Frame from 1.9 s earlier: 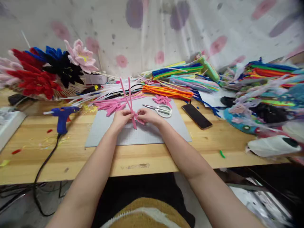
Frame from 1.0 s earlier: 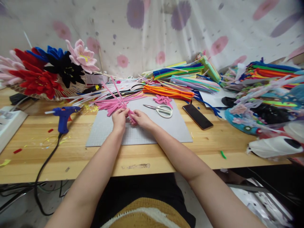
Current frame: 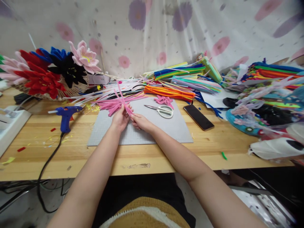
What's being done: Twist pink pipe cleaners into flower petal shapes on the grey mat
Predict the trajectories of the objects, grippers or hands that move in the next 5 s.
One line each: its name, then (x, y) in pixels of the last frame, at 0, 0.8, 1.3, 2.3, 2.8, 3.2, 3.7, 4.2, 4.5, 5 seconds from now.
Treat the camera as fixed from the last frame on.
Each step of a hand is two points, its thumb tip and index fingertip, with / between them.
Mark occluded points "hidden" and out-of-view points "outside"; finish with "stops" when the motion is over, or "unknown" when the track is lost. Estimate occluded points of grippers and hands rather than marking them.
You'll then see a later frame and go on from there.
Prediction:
pink pipe cleaner petal: (127, 110) (129, 110) (137, 114) (139, 111) (138, 113) (138, 114) (136, 113) stops
left hand: (126, 104)/(129, 106) (130, 106)/(131, 108) (140, 114)/(138, 116) (137, 108)/(140, 114) (140, 113)/(140, 117) (140, 113)/(140, 114) (135, 113)/(136, 115) (134, 114)/(134, 112) (134, 112)/(133, 111) (136, 112)/(136, 112)
right hand: (130, 114)/(133, 119) (128, 115)/(131, 121) (137, 109)/(138, 111) (137, 105)/(140, 109) (137, 106)/(143, 109) (137, 107)/(142, 110) (135, 106)/(141, 111) (135, 111)/(136, 111) (133, 109)/(135, 110) (135, 109)/(138, 110)

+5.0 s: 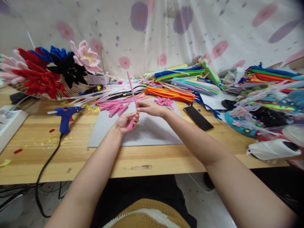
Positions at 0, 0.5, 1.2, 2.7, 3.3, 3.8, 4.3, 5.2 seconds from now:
pink pipe cleaner petal: (136, 112) (138, 111) (134, 109) (127, 114) (133, 111) (136, 108) (136, 110) (132, 115)
left hand: (138, 113)/(138, 113) (139, 113)/(137, 115) (136, 108)/(136, 112) (126, 105)/(124, 108) (123, 104)/(124, 103) (134, 112)/(138, 110) unknown
right hand: (137, 110)/(140, 111) (139, 111)/(143, 110) (135, 107)/(136, 109) (127, 112)/(126, 116) (135, 113)/(136, 115) (137, 108)/(136, 111) (137, 109)/(137, 112) (130, 115)/(132, 121)

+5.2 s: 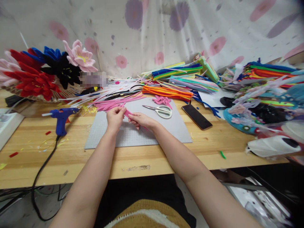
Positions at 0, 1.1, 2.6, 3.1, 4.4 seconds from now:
pink pipe cleaner petal: (129, 115) (129, 112) (136, 113) (135, 114) (132, 112)
left hand: (126, 108)/(125, 112) (129, 108)/(133, 110) (139, 116)/(139, 118) (139, 116)/(141, 118) (135, 112)/(137, 115)
right hand: (127, 115)/(129, 122) (129, 113)/(133, 120) (135, 113)/(138, 115) (135, 113)/(138, 115) (134, 111)/(135, 112)

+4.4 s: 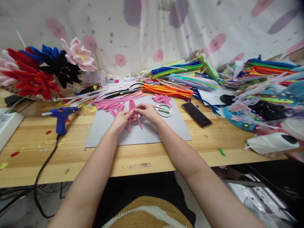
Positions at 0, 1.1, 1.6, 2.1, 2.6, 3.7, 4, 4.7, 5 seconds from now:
pink pipe cleaner petal: (132, 111) (136, 114) (135, 116) (135, 118) (135, 113) stops
left hand: (134, 110)/(137, 113) (137, 112)/(138, 115) (136, 116)/(141, 116) (137, 116)/(142, 117) (137, 112)/(139, 115) stops
right hand: (134, 110)/(135, 110) (137, 103)/(138, 106) (141, 104)/(138, 105) (141, 102)/(142, 105) (142, 100)/(137, 103) (134, 109)/(136, 112) stops

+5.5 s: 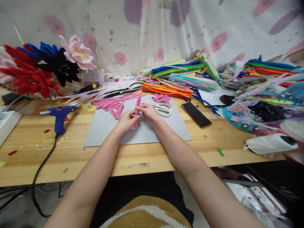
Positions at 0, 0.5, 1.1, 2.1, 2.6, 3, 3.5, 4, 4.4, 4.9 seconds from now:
pink pipe cleaner petal: (137, 111) (136, 111) (135, 112) (136, 110) (131, 108) (131, 108) (117, 105) (136, 109) (137, 111) (137, 113)
left hand: (141, 118)/(141, 114) (141, 116)/(140, 116) (137, 112)/(139, 113) (138, 112)/(138, 112) (132, 108)/(132, 110) (134, 108)/(131, 111) (122, 104)/(121, 109) (138, 112)/(135, 115) (136, 112)/(138, 113) (138, 114)/(138, 114)
right hand: (134, 107)/(137, 111) (133, 108)/(137, 112) (133, 109)/(136, 112) (136, 104)/(136, 111) (133, 111)/(134, 113) (133, 113)/(135, 116) (132, 115)/(134, 117) (134, 109)/(135, 111) (135, 109)/(137, 111) (136, 111)/(138, 111)

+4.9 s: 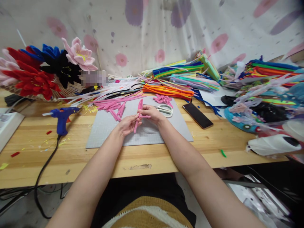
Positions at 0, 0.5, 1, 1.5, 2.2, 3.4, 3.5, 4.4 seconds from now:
pink pipe cleaner petal: (139, 114) (136, 112) (134, 110) (135, 111) (138, 110) (135, 112) stops
left hand: (140, 115)/(140, 115) (138, 112)/(138, 113) (135, 111)/(134, 113) (138, 111)/(135, 115) (139, 111)/(138, 114) (137, 111)/(136, 113) (137, 111)/(136, 113) (141, 114)/(139, 114)
right hand: (137, 112)/(139, 113) (138, 109)/(139, 111) (133, 114)/(136, 118) (138, 107)/(138, 111) (136, 110)/(141, 112) (135, 110)/(137, 111) (134, 109)/(136, 111) (135, 111)/(141, 112)

